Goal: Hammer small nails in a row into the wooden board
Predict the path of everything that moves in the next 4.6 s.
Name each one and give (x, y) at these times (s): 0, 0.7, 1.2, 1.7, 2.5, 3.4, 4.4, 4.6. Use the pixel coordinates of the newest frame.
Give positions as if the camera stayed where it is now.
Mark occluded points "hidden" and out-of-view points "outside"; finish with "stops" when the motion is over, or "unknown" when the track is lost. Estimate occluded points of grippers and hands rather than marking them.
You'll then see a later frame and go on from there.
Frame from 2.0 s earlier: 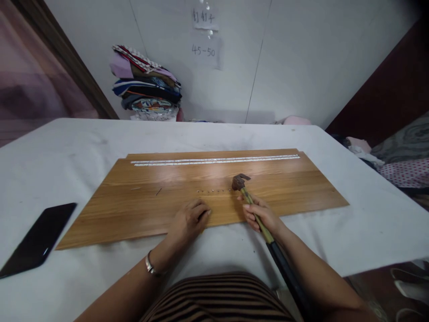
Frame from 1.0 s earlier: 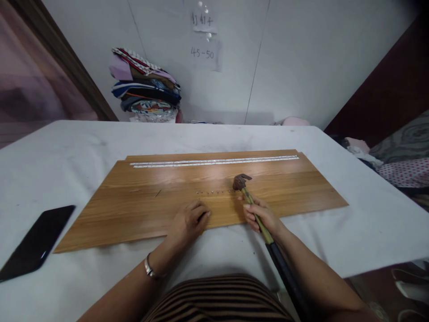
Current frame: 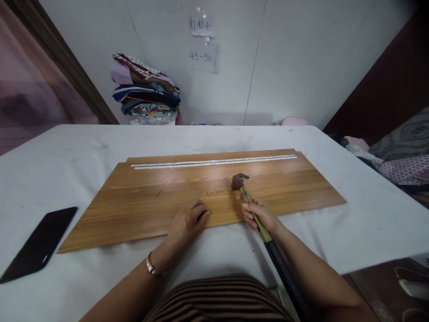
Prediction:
claw hammer with yellow and black handle: (265, 235) (265, 235) (266, 234) (265, 236) (268, 242) (265, 242) (264, 249) (265, 249)

